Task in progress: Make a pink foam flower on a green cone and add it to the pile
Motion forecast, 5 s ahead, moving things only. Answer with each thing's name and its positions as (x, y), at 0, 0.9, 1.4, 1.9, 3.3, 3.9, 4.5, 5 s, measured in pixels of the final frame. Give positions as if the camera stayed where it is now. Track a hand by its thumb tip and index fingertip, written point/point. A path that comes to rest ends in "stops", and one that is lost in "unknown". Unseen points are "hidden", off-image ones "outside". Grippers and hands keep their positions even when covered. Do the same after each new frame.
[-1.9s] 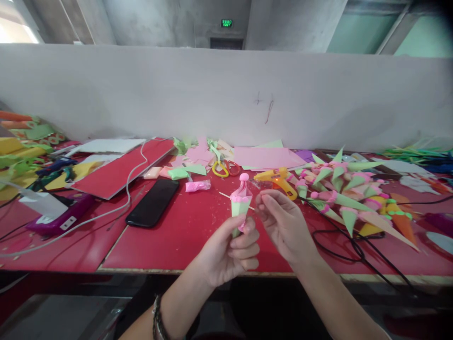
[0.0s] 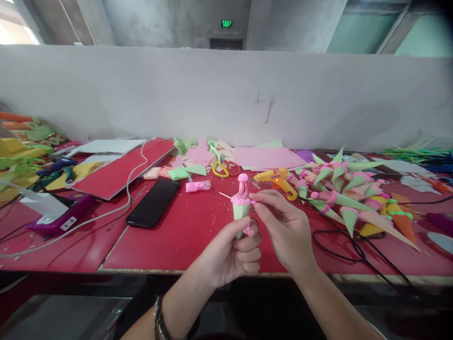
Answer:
green cone with pink topping: (241, 207) (248, 210) (245, 209) (225, 200) stops
thin wooden stick: (228, 196) (232, 198) (230, 198) (239, 202) (241, 203) stops
small piece of pink clay: (248, 230) (260, 244) hidden hidden (249, 204) (248, 205) (247, 209) (247, 209)
left hand: (251, 217)/(249, 237) (266, 233)/(258, 249) (258, 219)/(252, 238) (242, 204)/(246, 220) (244, 204)/(233, 222) (245, 205)/(239, 218) (245, 206)/(238, 220) (246, 206)/(237, 222)
right hand: (256, 206)/(250, 198) (254, 208)/(248, 191) (249, 211)/(242, 191) (243, 216)/(238, 213) (255, 203)/(250, 192) (254, 203)/(247, 198) (256, 203)/(255, 207) (254, 204)/(252, 204)

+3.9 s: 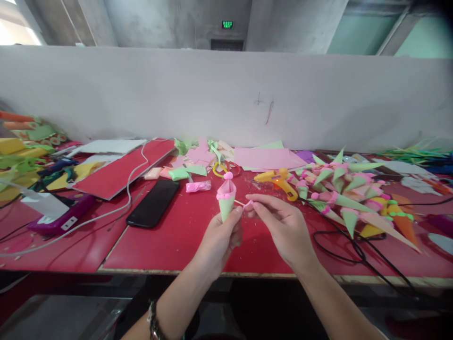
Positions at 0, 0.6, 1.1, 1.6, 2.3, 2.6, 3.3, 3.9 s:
green cone with pink topping: (226, 200) (228, 200) (228, 200) (229, 201) (230, 201) (235, 203) (242, 208) (245, 209)
thin wooden stick: (241, 204) (243, 205) (244, 205) (246, 206) (247, 207) (249, 208) (229, 197) (230, 198)
left hand: (245, 206)/(240, 218) (246, 206)/(239, 221) (247, 206)/(237, 222) (247, 208)/(238, 224) (248, 208)/(241, 222) (250, 211)/(248, 224) (257, 217)/(243, 234) (262, 219)/(251, 236)
right hand: (254, 203)/(247, 198) (256, 204)/(256, 208) (255, 205)/(253, 204) (257, 204)/(257, 205) (260, 201)/(255, 197) (260, 200)/(257, 193) (254, 207)/(250, 207) (252, 207)/(251, 192)

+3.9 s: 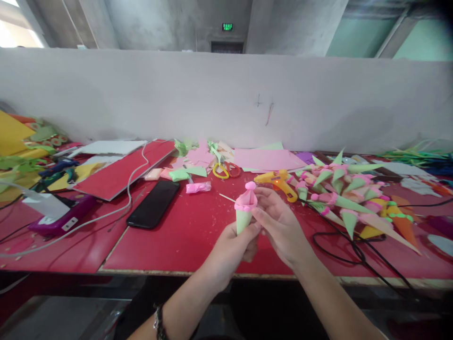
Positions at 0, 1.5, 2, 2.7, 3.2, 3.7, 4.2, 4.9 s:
green cone with pink topping: (245, 210) (230, 200) stops
thin wooden stick: (230, 199) (242, 205) (246, 207) (241, 204) (243, 206) (244, 206) (240, 204) (245, 208)
small piece of pink clay: hidden (250, 214) (247, 213) (243, 210) (242, 210) (241, 210) (241, 210) (244, 213)
left hand: (262, 220)/(250, 237) (242, 208)/(235, 229) (245, 207)/(237, 224) (243, 205)/(236, 222) (242, 205)/(240, 220) (241, 205)/(240, 218) (240, 204)/(240, 218) (242, 206)/(244, 220)
right hand: (251, 208)/(251, 193) (247, 213)/(245, 216) (267, 197)/(258, 197) (254, 205)/(250, 197) (257, 203)/(253, 205) (257, 202)/(246, 201) (256, 204)/(248, 200) (256, 202)/(259, 210)

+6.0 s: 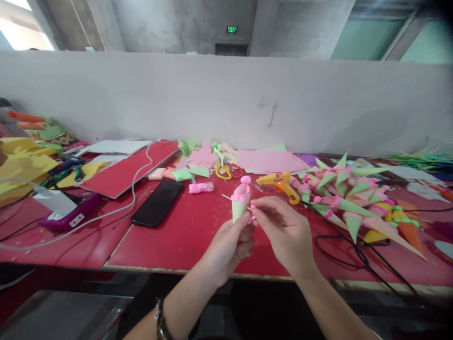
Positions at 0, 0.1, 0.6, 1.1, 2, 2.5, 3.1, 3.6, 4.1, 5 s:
green cone with pink topping: (240, 202) (242, 204) (247, 208) (250, 211) (228, 201) (223, 198) (222, 194) (218, 199) (223, 202) (243, 208)
thin wooden stick: (228, 197) (229, 198) (232, 200) (235, 200) (240, 203) (242, 205) (243, 205) (237, 201) (242, 205) (229, 198)
small piece of pink clay: (253, 219) (254, 220) (264, 231) (257, 224) (246, 213) (247, 213) (240, 208) (236, 224) (243, 227) (264, 231)
left hand: (251, 211)/(249, 228) (253, 212)/(251, 230) (265, 223)/(257, 241) (265, 226)/(254, 243) (243, 208)/(238, 226) (246, 208)/(240, 222) (238, 204)/(242, 216) (236, 219)/(227, 240) (245, 222)/(236, 244) (263, 227)/(259, 246)
right hand: (256, 211)/(253, 205) (256, 211)/(252, 204) (257, 208)/(260, 203) (253, 210)/(252, 195) (245, 217)/(240, 214) (263, 206)/(261, 209) (259, 205)/(248, 204) (254, 206)/(249, 203) (263, 203)/(254, 212) (256, 209)/(252, 204)

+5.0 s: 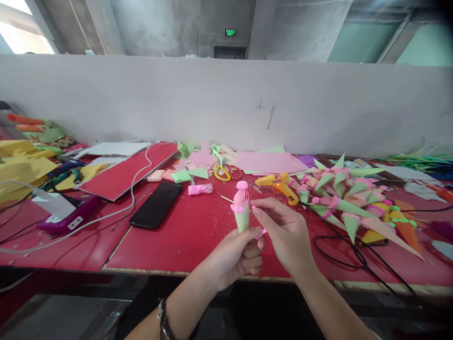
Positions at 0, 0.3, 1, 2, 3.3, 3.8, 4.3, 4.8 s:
green cone with pink topping: (241, 210) (243, 210) (246, 213) (250, 215) (224, 200) (221, 207) (229, 207) (224, 207)
thin wooden stick: (228, 199) (230, 200) (232, 201) (231, 201) (242, 207) stops
small piece of pink clay: (263, 232) (263, 235) (268, 237) (271, 240) hidden (240, 242) (253, 229) (247, 241)
left hand: (262, 228)/(257, 247) (263, 227)/(258, 246) (269, 231)/(262, 250) (272, 236)/(264, 252) (244, 211)/(239, 235) (240, 227)/(228, 258) (251, 214)/(244, 243) (248, 224)/(236, 256)
right hand: (254, 210)/(250, 205) (255, 214)/(249, 208) (254, 211)/(257, 190) (255, 213)/(246, 198) (262, 202)/(260, 214) (255, 205)/(254, 212) (255, 207)/(248, 207) (252, 208)/(252, 202)

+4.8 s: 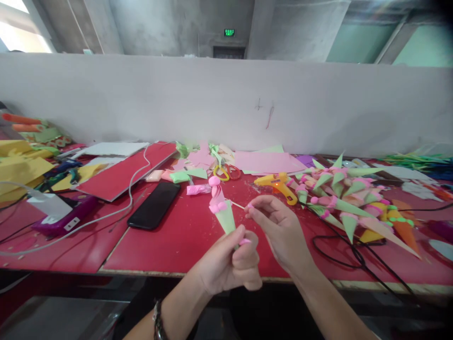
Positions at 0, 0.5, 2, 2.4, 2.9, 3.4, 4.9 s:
green cone with pink topping: (222, 208) (224, 210) (238, 218) (238, 219) (239, 222) (240, 223) (221, 208)
thin wooden stick: (239, 206) (238, 204) (244, 205) (242, 204) (229, 198) (229, 199) (238, 204)
small piece of pink clay: (245, 242) (243, 247) (258, 258) (260, 260) (265, 264) (269, 264) hidden
left hand: (246, 225)/(234, 257) (245, 233)/(230, 264) (261, 245)/(243, 273) (262, 244)/(245, 273) (268, 248)/(250, 276) (273, 250)/(251, 276) (244, 210)/(245, 233)
right hand: (250, 209)/(250, 202) (253, 209)/(249, 202) (251, 216)/(251, 213) (249, 217)/(248, 216) (245, 217)/(245, 212) (245, 216)/(244, 210) (257, 208)/(257, 205)

